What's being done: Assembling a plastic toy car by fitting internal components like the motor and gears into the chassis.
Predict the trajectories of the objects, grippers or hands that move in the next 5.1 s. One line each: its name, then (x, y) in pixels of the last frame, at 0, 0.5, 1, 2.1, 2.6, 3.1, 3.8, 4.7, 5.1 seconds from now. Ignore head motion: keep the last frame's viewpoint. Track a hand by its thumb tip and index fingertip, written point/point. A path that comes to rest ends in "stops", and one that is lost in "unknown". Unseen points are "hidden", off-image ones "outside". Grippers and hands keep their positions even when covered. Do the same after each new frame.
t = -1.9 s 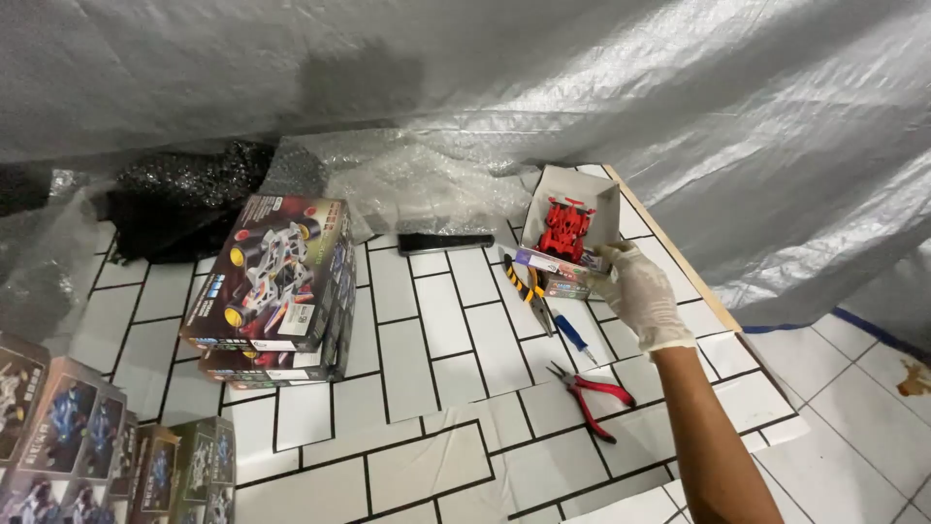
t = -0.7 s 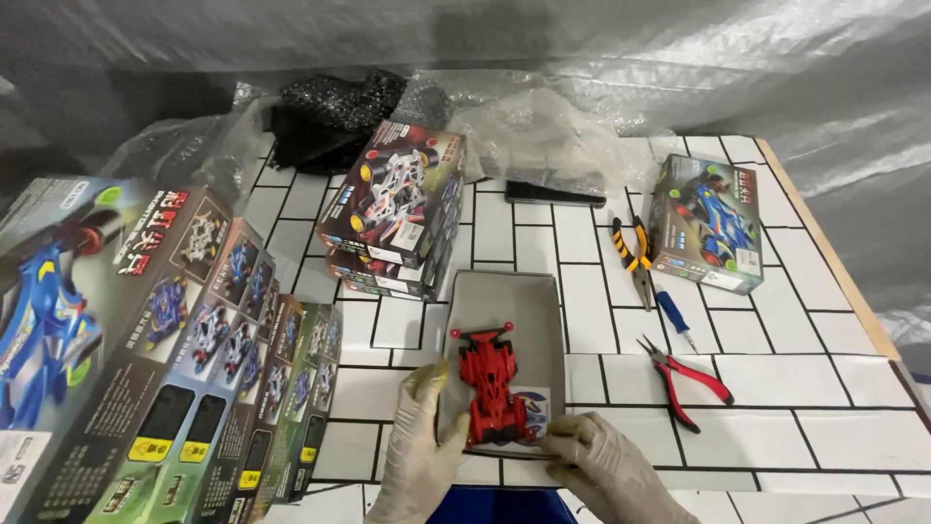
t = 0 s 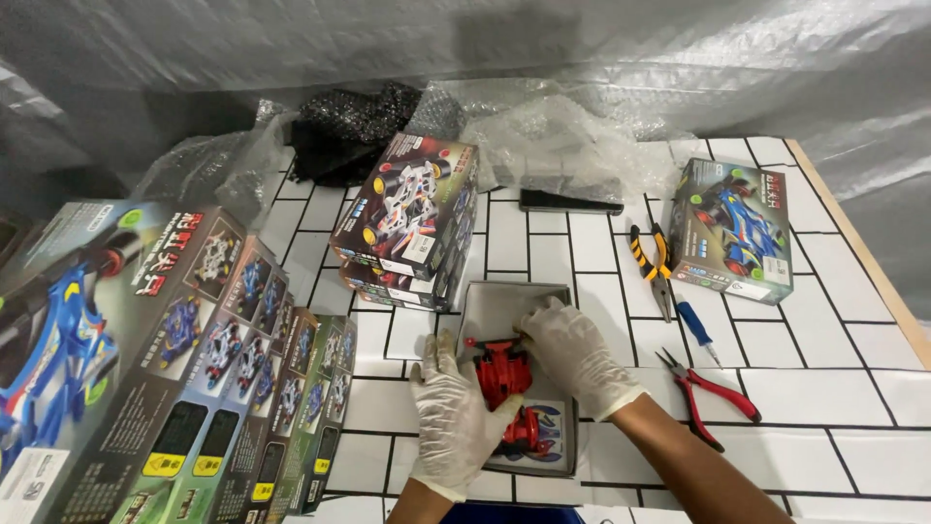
red toy car body shell: (508, 393) (512, 386) (511, 391) (496, 409) (498, 406) (504, 413) (498, 417) (474, 350) (456, 333)
black toy car chassis: (505, 397) (504, 372) (490, 366) (486, 377) (482, 373) (502, 366) (496, 366) (460, 354) (443, 338)
left hand: (526, 399)/(467, 359) (507, 382)/(471, 355) (507, 371)/(500, 334) (520, 372)/(510, 335) (516, 366)/(501, 325) (527, 362)/(518, 318) (524, 361)/(504, 321) (437, 316)/(459, 295) (416, 304)/(417, 268)
right hand: (524, 340)/(527, 331) (526, 325)/(522, 311) (531, 312)/(529, 312) (518, 344)/(521, 325) (520, 349)/(506, 326) (519, 333)/(516, 346) (537, 325)/(520, 303) (519, 338)/(522, 342) (504, 350)/(510, 358)

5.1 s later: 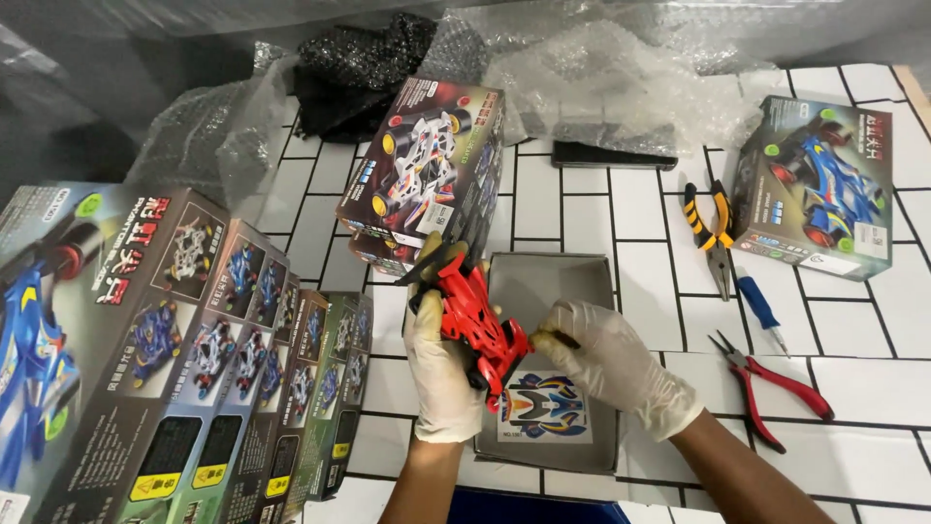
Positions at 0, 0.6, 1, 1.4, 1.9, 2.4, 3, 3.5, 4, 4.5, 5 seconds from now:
red toy car body shell: (479, 323) (495, 320) (499, 310) (503, 280) (505, 280) (507, 279) (521, 294) (530, 314) (531, 323) (527, 318) (550, 328)
black toy car chassis: (464, 329) (481, 323) (483, 317) (482, 288) (488, 291) (492, 287) (490, 248) (495, 267) (497, 269) (496, 294) (521, 341)
left hand: (431, 292)/(433, 247) (463, 261)/(469, 261) (465, 238)/(466, 244) (490, 207)/(499, 197) (488, 208)/(496, 217) (477, 220)/(466, 213) (506, 228)/(485, 202) (512, 243)/(477, 204) (519, 250)/(482, 211) (521, 278)/(477, 230) (573, 375)/(513, 281)
right hand: (534, 340)/(540, 346) (534, 342)/(532, 340) (534, 345)/(527, 344) (541, 342)/(532, 334) (539, 339)/(542, 332) (533, 341)/(532, 328) (547, 346)/(546, 352) (539, 353)/(547, 367) (552, 374)/(549, 354) (567, 374)/(563, 357) (575, 338)/(565, 307)

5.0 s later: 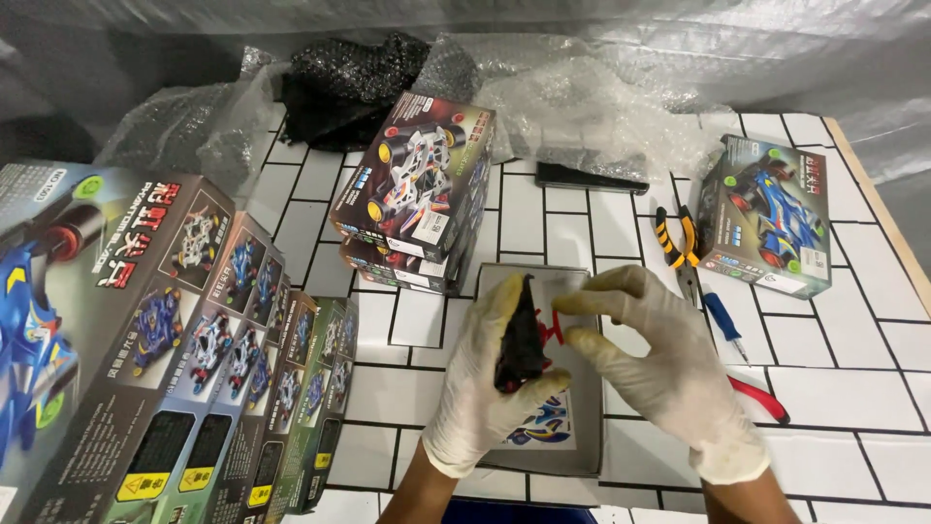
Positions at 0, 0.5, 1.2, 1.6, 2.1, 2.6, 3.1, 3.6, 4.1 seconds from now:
red toy car body shell: (547, 329) (547, 366) (527, 337) (518, 386) (530, 395) (525, 383) (536, 391) (549, 370) (556, 368)
black toy car chassis: (519, 342) (542, 359) (502, 346) (498, 347) (508, 394) (500, 378) (517, 392) (513, 374) (464, 356)
left hand: (567, 375)/(514, 283) (578, 389)/(536, 301) (549, 375)/(506, 310) (513, 346)/(513, 306) (496, 308)/(541, 303) (448, 364)/(484, 311) (536, 305)/(534, 290) (502, 284)/(525, 284) (428, 282)/(446, 270)
right hand: (572, 338)/(562, 309) (566, 340)/(556, 317) (587, 338)/(576, 319) (531, 356)/(528, 329) (529, 331)/(525, 319) (548, 325)/(548, 320) (536, 325)/(539, 325) (564, 295)/(563, 299) (563, 312)/(559, 297)

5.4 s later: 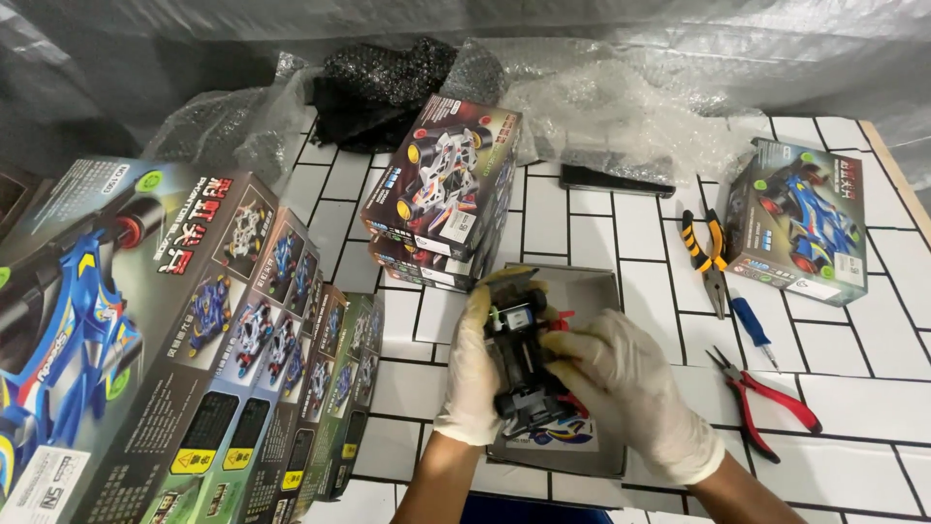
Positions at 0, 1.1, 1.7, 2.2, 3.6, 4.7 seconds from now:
black toy car chassis: (521, 357) (516, 324) (525, 319) (551, 361) (537, 435) (537, 435)
small blue and silver motor: (516, 317) hidden hidden (593, 329) (586, 402) hidden
left hand: (481, 288)/(529, 280) (528, 332)/(527, 284) (536, 329)/(529, 286) (543, 310)/(542, 286) (605, 410)/(582, 406) (548, 302)/(538, 286)
right hand: (550, 362)/(548, 338) (533, 354)/(537, 310) (578, 343)/(548, 326) (604, 338)/(597, 321) (605, 402)/(610, 418) (577, 321)/(574, 313)

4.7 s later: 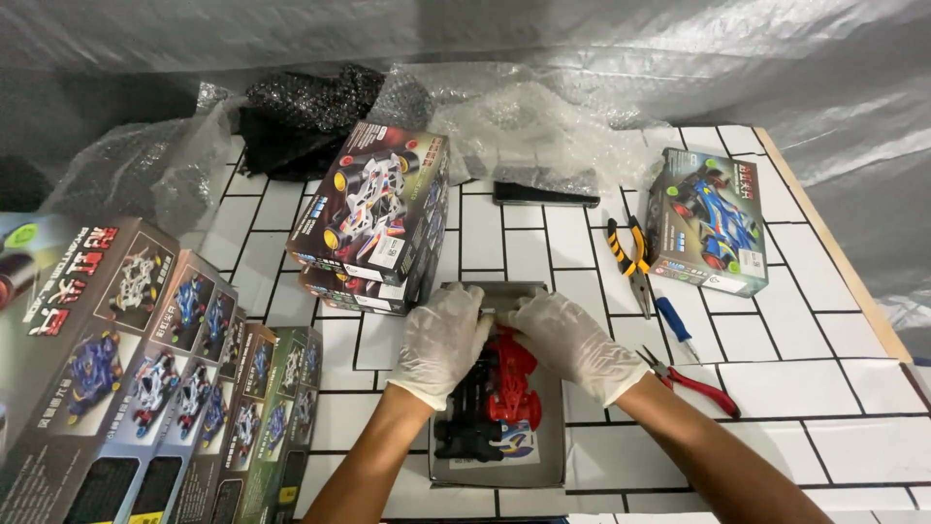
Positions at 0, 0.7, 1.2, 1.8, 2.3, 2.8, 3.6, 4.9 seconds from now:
red toy car body shell: (512, 381) (535, 331) (493, 342) (478, 343) (484, 338) (482, 357) (485, 344) (498, 356)
left hand: (488, 320)/(477, 305) (535, 366)/(519, 325) (518, 359)/(516, 340) (470, 359)/(477, 324) (480, 355)/(483, 323) (498, 361)/(502, 331) (491, 358)/(502, 326) (504, 369)/(496, 335)
right hand: (517, 337)/(514, 329) (562, 304)/(546, 286) (535, 324)/(524, 302) (509, 331)/(515, 339) (535, 330)/(533, 309) (534, 336)/(526, 325) (539, 336)/(545, 321) (526, 337)/(522, 344)

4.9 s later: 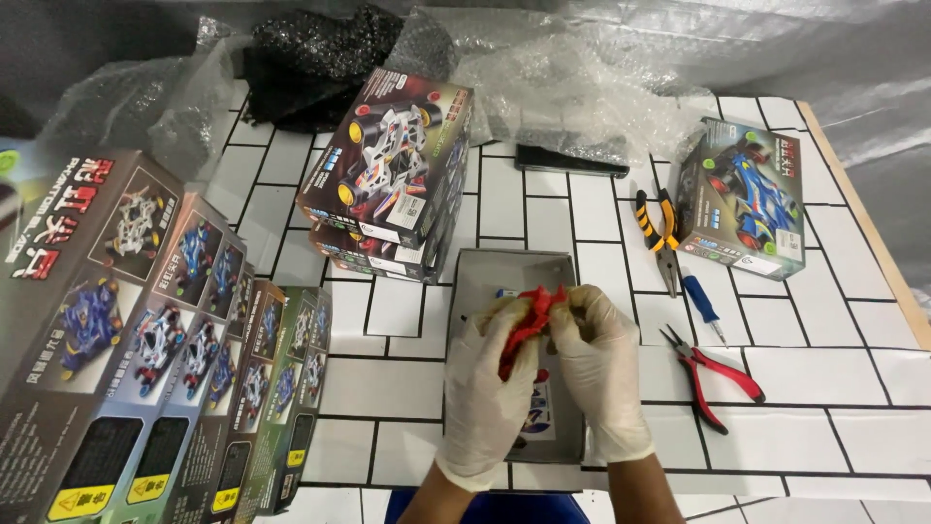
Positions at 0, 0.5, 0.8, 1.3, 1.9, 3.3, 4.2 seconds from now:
red toy car body shell: (529, 323) (528, 385) (527, 415) (497, 431) (504, 450) (504, 375) (489, 340)
left hand: (535, 337)/(529, 301) (518, 352)/(529, 323) (531, 366)/(533, 367) (506, 364)/(525, 352) (526, 390)/(547, 391) (513, 385)/(521, 358) (501, 350)/(493, 316)
right hand: (556, 305)/(551, 312) (544, 340)/(544, 344) (546, 360)/(545, 369) (595, 366)/(577, 335) (583, 400)/(564, 401) (557, 362)/(558, 359) (561, 341)/(551, 334)

